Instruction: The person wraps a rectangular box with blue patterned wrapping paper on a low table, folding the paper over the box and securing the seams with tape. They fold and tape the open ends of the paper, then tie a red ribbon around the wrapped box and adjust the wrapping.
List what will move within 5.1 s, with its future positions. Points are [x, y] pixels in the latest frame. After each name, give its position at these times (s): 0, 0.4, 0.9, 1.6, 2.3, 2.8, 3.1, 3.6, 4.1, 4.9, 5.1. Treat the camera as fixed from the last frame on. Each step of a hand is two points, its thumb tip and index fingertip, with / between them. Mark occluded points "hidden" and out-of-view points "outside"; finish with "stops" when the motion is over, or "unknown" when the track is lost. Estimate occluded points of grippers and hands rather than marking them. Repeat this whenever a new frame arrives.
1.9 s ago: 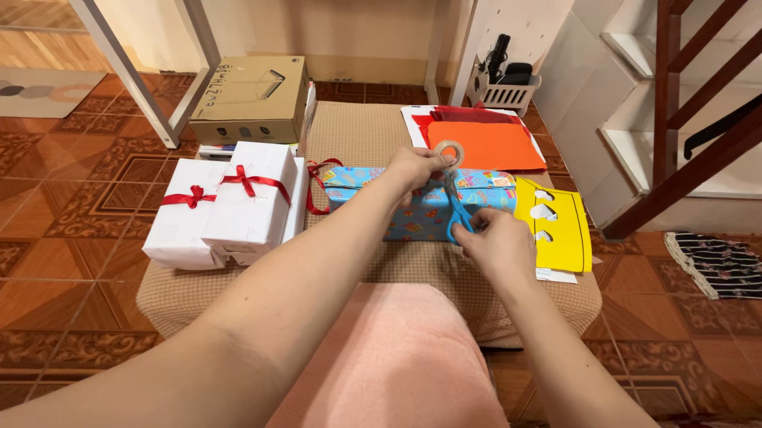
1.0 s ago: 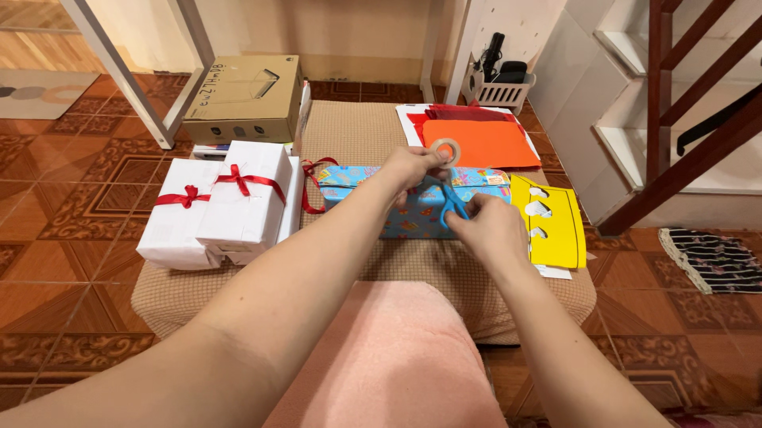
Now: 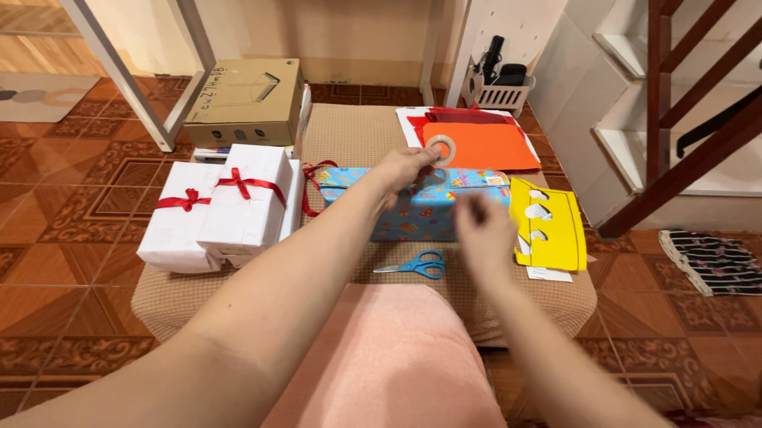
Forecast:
box wrapped in blue patterned paper: [416, 204] [415, 203] [420, 200] [426, 130] [417, 140] [414, 143] [411, 143] [402, 158] stops
roll of clear tape: [441, 150] [460, 160] [466, 264] stops
left hand: [440, 147]/[440, 164] [445, 141]/[439, 158] [437, 207]/[448, 172] [407, 133]/[395, 99] [387, 160]/[364, 123] [380, 165]/[361, 127] [371, 148]/[361, 116] [372, 163]/[365, 124] [368, 162]/[367, 129] [381, 142]/[380, 128] [379, 135]/[376, 129]
right hand: [460, 204]/[462, 203] [472, 159]/[469, 156] [475, 264]/[477, 263] [467, 172]/[484, 146] [461, 148]/[472, 114] [457, 154]/[474, 117] [460, 154]/[468, 116] [449, 158]/[452, 125] [444, 165]/[443, 130] [454, 135]/[440, 130] [455, 127]/[438, 128]

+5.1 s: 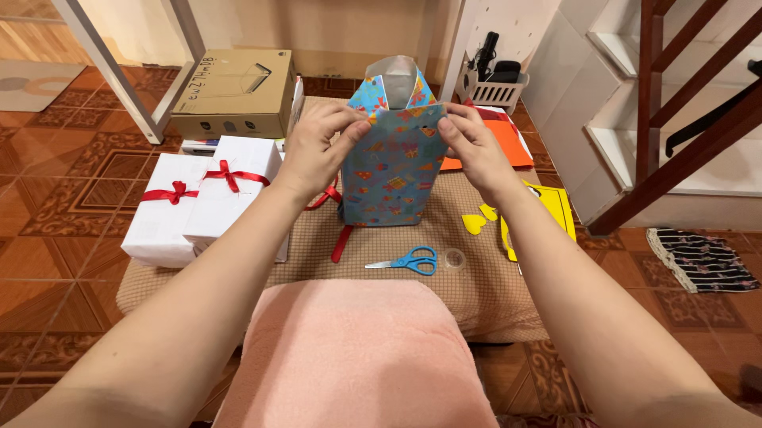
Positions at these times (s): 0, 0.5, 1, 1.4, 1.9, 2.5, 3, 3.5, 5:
left hand: [368, 129]/[365, 123] [359, 133]/[355, 131] [368, 119]/[359, 127] [361, 118]/[353, 124] [365, 119]/[351, 126] [361, 124]/[357, 115] [359, 117]/[360, 109] [364, 108]/[370, 99] [363, 117]/[354, 119]
right hand: [444, 121]/[428, 123] [434, 131]/[427, 132] [431, 123]/[427, 122] [434, 102]/[429, 109] [422, 116]/[429, 124] [423, 122]/[428, 118] [433, 118]/[432, 111] [435, 105]/[430, 101] [427, 111]/[437, 102]

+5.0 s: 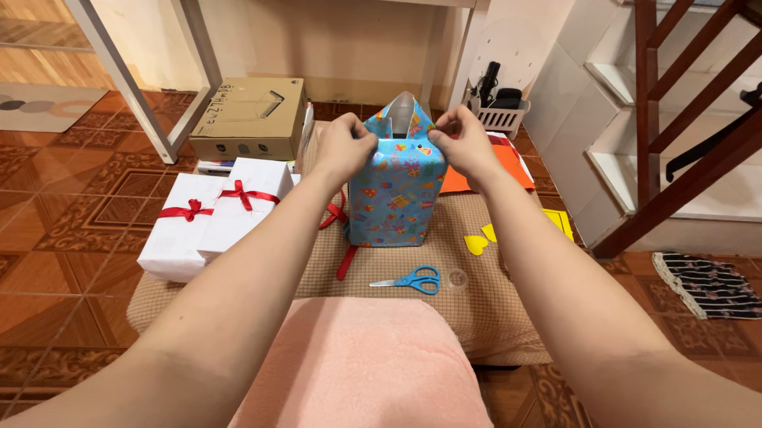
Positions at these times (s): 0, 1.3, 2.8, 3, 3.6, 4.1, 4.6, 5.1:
left hand: [370, 138]/[361, 140] [409, 190]/[405, 142] [381, 166]/[382, 143] [382, 167]/[384, 146] [381, 166]/[377, 149] [396, 165]/[384, 144] [375, 151]/[367, 132] [395, 189]/[398, 149]
right hand: [431, 133]/[441, 125] [435, 164]/[414, 136] [397, 189]/[388, 138] [422, 194]/[407, 143] [428, 188]/[413, 144] [425, 187]/[415, 145] [426, 194]/[418, 147] [442, 195]/[417, 148]

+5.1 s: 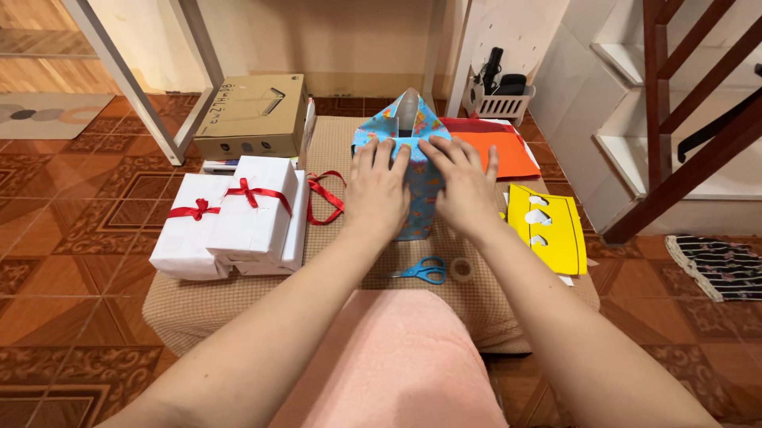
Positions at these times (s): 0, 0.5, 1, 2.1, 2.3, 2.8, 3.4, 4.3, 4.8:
roll of clear tape: [461, 269] [461, 269] [464, 270] [424, 117] [422, 119] [417, 126] [442, 127] [442, 130] [448, 125]
left hand: [401, 186]/[404, 146] [397, 188]/[404, 144] [394, 190]/[399, 142] [388, 161]/[381, 136] [386, 135]/[381, 119] [408, 158]/[398, 140] [411, 161]/[397, 140] [415, 162]/[415, 132] [424, 173]/[421, 136]
right hand: [449, 191]/[423, 144] [483, 187]/[461, 155] [467, 265]/[461, 256] [432, 121]/[433, 106] [430, 126]/[431, 112] [427, 131]/[424, 115] [449, 130]/[428, 118] [454, 137]/[424, 131] [455, 128]/[452, 110]

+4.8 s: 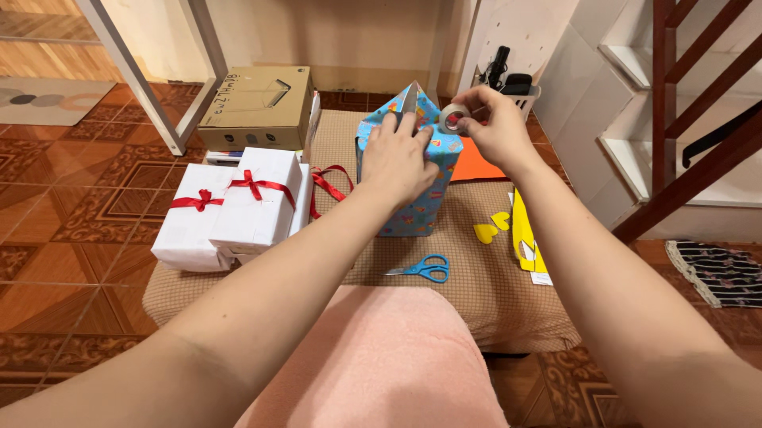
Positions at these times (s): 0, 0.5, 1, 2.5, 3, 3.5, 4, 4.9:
blue-handled scissors: [419, 269] [419, 269] [419, 269] [433, 268] [465, 150] [449, 145] [445, 147] [427, 242]
roll of clear tape: [454, 118] [446, 119] [451, 114] [441, 92] [441, 92] [441, 92] [438, 93] [420, 86]
left hand: [428, 167]/[426, 129] [433, 171]/[427, 130] [433, 171]/[424, 131] [434, 103]/[424, 102] [436, 102]/[423, 104] [435, 101]/[424, 102] [433, 103]/[423, 104] [414, 96]/[406, 104]
right hand: [460, 122]/[457, 103] [478, 144]/[484, 126] [460, 113]/[457, 96] [451, 274]/[445, 265] [477, 171]/[489, 169] [457, 167]/[469, 167] [453, 169]/[460, 167] [441, 256]/[444, 246]

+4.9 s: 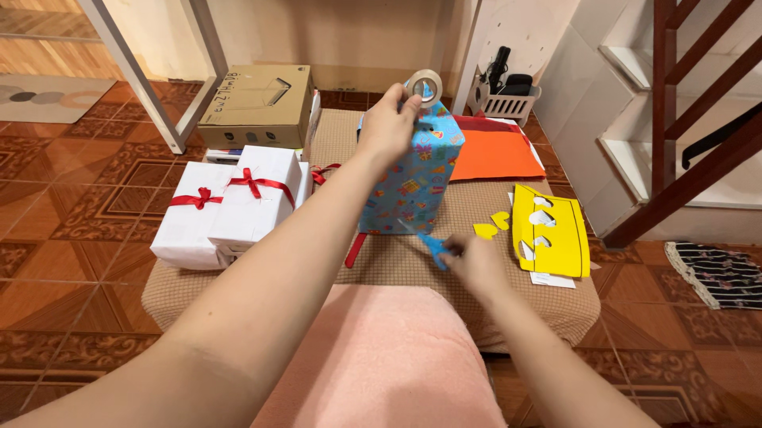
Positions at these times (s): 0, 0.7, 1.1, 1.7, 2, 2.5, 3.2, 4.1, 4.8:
blue-handled scissors: [429, 244] [417, 262] stops
roll of clear tape: [423, 88] [421, 93] [430, 107] [449, 245] [450, 253] stops
left hand: [416, 98]/[409, 106] [416, 103]/[409, 109] [425, 116]/[416, 118] [407, 138]/[418, 128] [411, 135]/[420, 129] [415, 139]/[425, 131] [395, 132]/[389, 130] [387, 132]/[376, 103] [386, 126]/[385, 105]
right hand: [442, 258]/[446, 247] [432, 254]/[434, 253] [446, 110]/[449, 93] [462, 238]/[461, 243] [464, 239]/[467, 242] [433, 137]/[432, 120] [451, 126]/[442, 127] [450, 132]/[439, 110] [448, 126]/[439, 119]

